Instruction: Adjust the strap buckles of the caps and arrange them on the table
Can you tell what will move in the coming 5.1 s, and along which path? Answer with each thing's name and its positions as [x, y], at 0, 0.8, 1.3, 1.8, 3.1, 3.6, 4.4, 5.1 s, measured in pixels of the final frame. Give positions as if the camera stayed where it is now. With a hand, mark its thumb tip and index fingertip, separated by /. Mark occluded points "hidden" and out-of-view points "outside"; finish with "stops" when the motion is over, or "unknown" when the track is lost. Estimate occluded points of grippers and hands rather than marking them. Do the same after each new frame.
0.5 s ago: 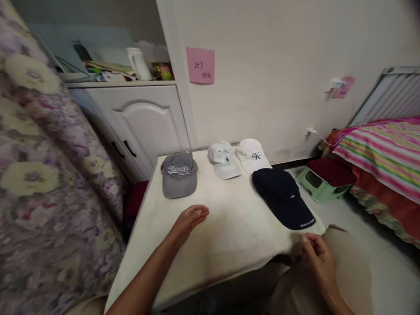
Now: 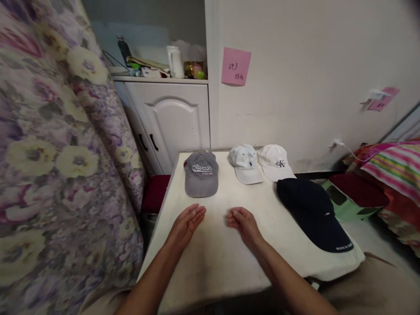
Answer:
gray Always baseball cap: [201, 173] [200, 172] [204, 149] [219, 219] [248, 250] [249, 252] [255, 249] [258, 256]
left hand: [198, 211]/[197, 206] [194, 216]/[194, 211] [193, 217]/[194, 213] [200, 216]/[198, 206] [258, 245]/[261, 248] [250, 240]/[249, 237] [244, 223]/[245, 223] [248, 228]/[253, 234]
right hand: [232, 211]/[231, 212] [206, 187]/[208, 189] [211, 159]/[213, 157] [245, 239]/[236, 232] [258, 225]/[248, 230] [253, 234]/[246, 239] [288, 234]/[282, 228] [293, 235]/[289, 230]

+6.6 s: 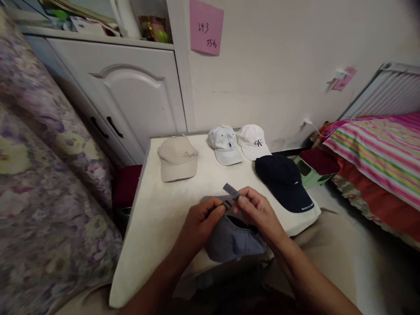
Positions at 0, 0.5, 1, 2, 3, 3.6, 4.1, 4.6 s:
left hand: [226, 207]/[227, 217] [223, 209]/[223, 219] [222, 208]/[220, 219] [227, 214]/[223, 226] [228, 214]/[218, 227] [228, 217]/[223, 230] stops
right hand: [238, 198]/[237, 204] [240, 202]/[237, 200] [249, 200]/[248, 204] [234, 210]/[237, 212] [233, 213]/[233, 209] [233, 218]/[233, 213] stops

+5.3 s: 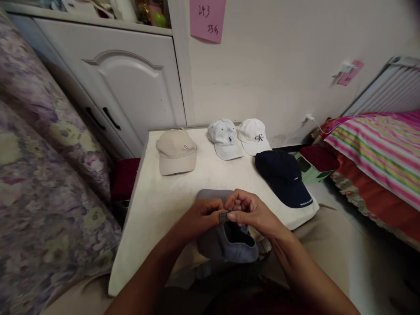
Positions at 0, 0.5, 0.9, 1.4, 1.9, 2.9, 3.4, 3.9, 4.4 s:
gray Always baseball cap: [227, 236] [230, 229] [220, 228] [222, 228] [222, 226] [222, 227] [220, 228] stops
left hand: [230, 213]/[217, 221] [226, 219]/[225, 211] [209, 202]/[215, 199] [225, 216]/[227, 189] [224, 206]/[227, 198] [225, 205]/[226, 200] [224, 206]/[223, 208] [224, 207]/[222, 207] [227, 208]/[225, 209]
right hand: [227, 218]/[228, 209] [233, 204]/[234, 198] [225, 206]/[223, 201] [229, 200]/[228, 195] [230, 199]/[229, 196] [231, 197]/[231, 197] [227, 200]/[228, 201] [226, 205]/[222, 201] [225, 207]/[226, 206]

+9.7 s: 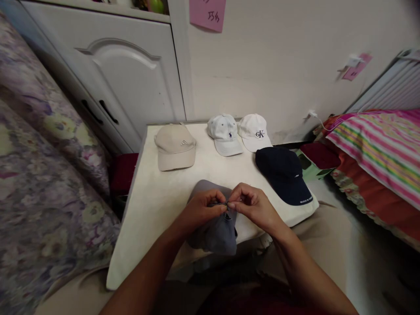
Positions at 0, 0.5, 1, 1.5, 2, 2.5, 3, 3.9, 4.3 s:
left hand: [229, 209]/[226, 208] [229, 208]/[226, 207] [225, 205]/[223, 204] [222, 204]/[221, 204] [220, 199]/[219, 199] [224, 204]/[221, 208] [222, 206]/[216, 207] [222, 207]/[222, 214] [223, 207]/[222, 214]
right hand: [228, 206]/[233, 205] [227, 207]/[231, 205] [230, 202]/[225, 195] [225, 214]/[222, 197] [224, 211]/[225, 199] [223, 209]/[225, 198] [222, 212]/[223, 201] [226, 216]/[222, 205] [229, 209]/[228, 207]

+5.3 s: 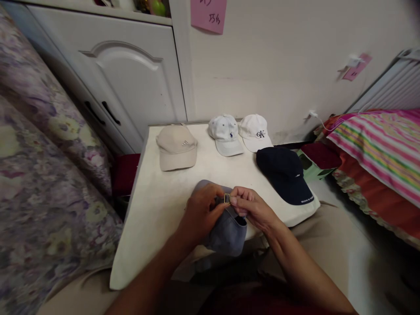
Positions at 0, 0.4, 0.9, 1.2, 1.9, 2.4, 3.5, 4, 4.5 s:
gray Always baseball cap: [223, 227] [222, 226] [221, 225] [220, 225] [217, 225] [225, 224] [243, 247] [229, 219] [227, 210]
left hand: [224, 203]/[223, 199] [226, 206]/[222, 203] [222, 209]/[222, 203] [225, 205]/[225, 205] [217, 204]/[216, 211] [208, 207]/[209, 215] [210, 196]/[212, 195] [198, 187]/[203, 187] [199, 182]/[203, 179]
right hand: [230, 200]/[234, 204] [230, 201]/[233, 204] [227, 205]/[229, 204] [226, 202]/[229, 202] [234, 209]/[238, 209] [258, 218]/[251, 211] [263, 196]/[259, 193] [240, 177]/[237, 178] [236, 176]/[235, 177]

